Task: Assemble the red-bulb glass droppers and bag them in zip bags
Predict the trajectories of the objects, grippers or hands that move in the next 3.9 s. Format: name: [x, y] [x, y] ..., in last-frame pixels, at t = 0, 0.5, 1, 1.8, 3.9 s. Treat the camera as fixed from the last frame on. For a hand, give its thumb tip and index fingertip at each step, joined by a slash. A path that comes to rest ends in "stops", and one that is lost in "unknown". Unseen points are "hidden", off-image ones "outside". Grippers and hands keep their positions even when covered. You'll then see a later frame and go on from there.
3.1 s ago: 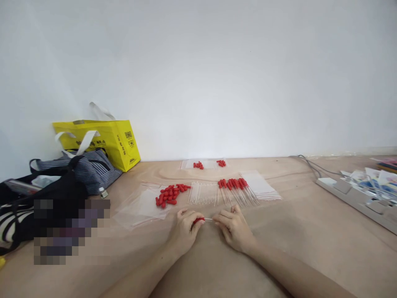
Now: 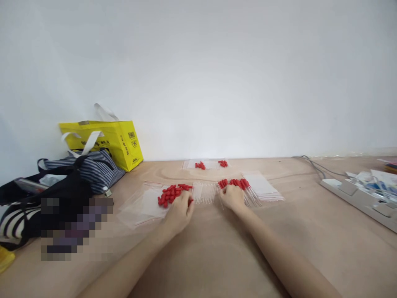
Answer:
red rubber bulb: hidden [198, 217] [199, 215] [200, 225] [220, 184]
clear glass dropper tube: [219, 191] [220, 213] [211, 218] [212, 223] hidden
left hand: [191, 202]/[193, 202] [200, 218]/[202, 219] [201, 217]/[202, 217] [203, 225]/[205, 229] unknown
right hand: [223, 191]/[224, 195] [231, 217]/[221, 215] [220, 223]/[211, 220] [224, 226]/[216, 227] [224, 197]/[225, 196]

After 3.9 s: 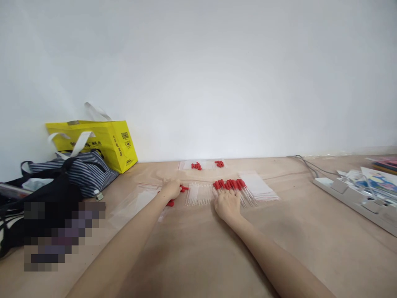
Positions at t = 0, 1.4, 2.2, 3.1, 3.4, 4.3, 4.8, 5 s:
red rubber bulb: hidden [196, 218] [195, 225] [210, 189] [215, 186] stops
clear glass dropper tube: hidden [209, 216] [207, 224] [217, 198] [220, 195] hidden hidden [220, 198]
red rubber bulb: hidden hidden hidden hidden hidden hidden [181, 186] [194, 212]
right hand: [220, 198]/[221, 198] [217, 221]/[210, 223] [216, 224]/[210, 226] [221, 202]/[217, 200] [225, 192]/[224, 192] [212, 193]/[215, 196] [216, 193]/[216, 196] [223, 210]/[218, 211]

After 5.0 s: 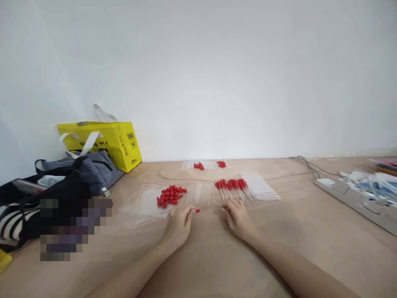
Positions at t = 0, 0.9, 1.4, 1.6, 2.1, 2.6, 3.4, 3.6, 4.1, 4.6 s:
red rubber bulb: [197, 210] [197, 214] [198, 220] [200, 224] [201, 226] [207, 195] [217, 185] stops
clear glass dropper tube: [219, 207] [208, 218] [209, 221] [210, 224] [211, 225] [217, 202] hidden hidden hidden [222, 196]
left hand: [194, 210]/[197, 213] [199, 216]/[202, 218] [202, 221]/[203, 225] [203, 225]/[204, 230] [206, 226]/[205, 230] [197, 213]/[197, 202] [185, 205]/[183, 196] [175, 201]/[173, 199] [176, 203]/[178, 203] [196, 216]/[199, 215]
right hand: [225, 208]/[220, 210] [214, 225]/[209, 225] [218, 223]/[212, 226] [219, 224]/[214, 227] [216, 223]/[212, 227] [225, 208]/[217, 202] [216, 193]/[218, 194] [215, 193]/[217, 195] [221, 200]/[222, 201] [224, 215]/[213, 211]

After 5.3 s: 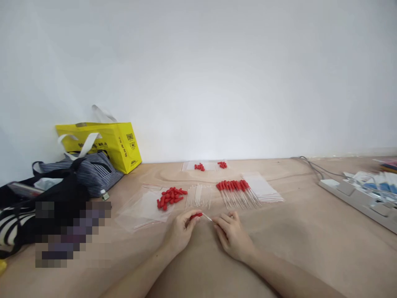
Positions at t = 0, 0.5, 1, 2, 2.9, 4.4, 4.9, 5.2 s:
red rubber bulb: [197, 215] [198, 222] [199, 224] [197, 220] [215, 188] stops
clear glass dropper tube: [208, 218] [209, 221] [209, 224] [209, 220] hidden [221, 201] stops
left hand: [199, 218]/[203, 214] [200, 222]/[203, 223] [203, 225]/[204, 228] [201, 219]/[201, 220] [176, 203]/[176, 199] [199, 221]/[199, 222] [198, 217]/[200, 219] [197, 217]/[199, 219]
right hand: [218, 226]/[212, 228] [224, 226]/[213, 225] [219, 226]/[211, 227] [213, 220]/[214, 223] [216, 195]/[217, 197] [226, 221]/[220, 225] [226, 226]/[210, 217] [218, 229]/[206, 223]

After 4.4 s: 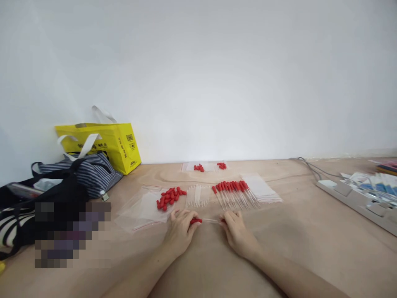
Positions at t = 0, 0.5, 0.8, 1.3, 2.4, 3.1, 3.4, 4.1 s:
red rubber bulb: [196, 220] [196, 218] [195, 217] [200, 226] [210, 190] [214, 186] [215, 186] hidden
clear glass dropper tube: [213, 221] [210, 216] [207, 221] [210, 224] [218, 199] hidden hidden hidden
left hand: [198, 222]/[199, 222] [198, 218]/[199, 219] [197, 218]/[198, 220] [202, 227]/[204, 230] [191, 212]/[188, 199] [177, 198]/[179, 195] [182, 194]/[188, 190] [186, 211]/[187, 210]
right hand: [225, 222]/[219, 225] [225, 226]/[210, 218] [218, 229]/[205, 223] [224, 228]/[214, 228] [221, 203]/[219, 202] [214, 194]/[215, 196] [208, 194]/[211, 196] [213, 196]/[215, 200]

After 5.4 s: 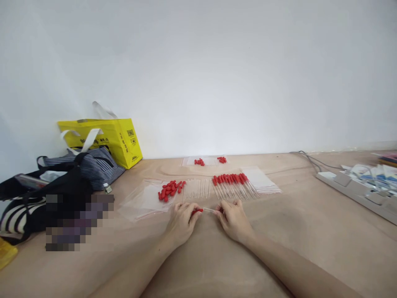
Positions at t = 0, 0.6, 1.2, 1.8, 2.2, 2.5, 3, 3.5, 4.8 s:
red rubber bulb: [198, 210] [197, 212] [197, 218] [195, 215] [194, 215] [195, 213] [214, 181] stops
clear glass dropper tube: [212, 210] [207, 214] [207, 217] [206, 217] [205, 214] [205, 214] [218, 192] hidden [219, 192]
left hand: [199, 212]/[200, 213] [199, 213]/[202, 214] [201, 219]/[203, 222] [199, 214]/[200, 218] [199, 216]/[200, 218] [199, 215]/[200, 216] [182, 203]/[183, 197] [178, 202]/[179, 197] [184, 179]/[185, 179]
right hand: [217, 210]/[218, 214] [215, 214]/[212, 219] [213, 214]/[210, 220] [212, 217]/[208, 218] [214, 216]/[208, 218] [212, 215]/[208, 218] [223, 187]/[222, 188] [217, 187]/[218, 189] [219, 212]/[222, 214]

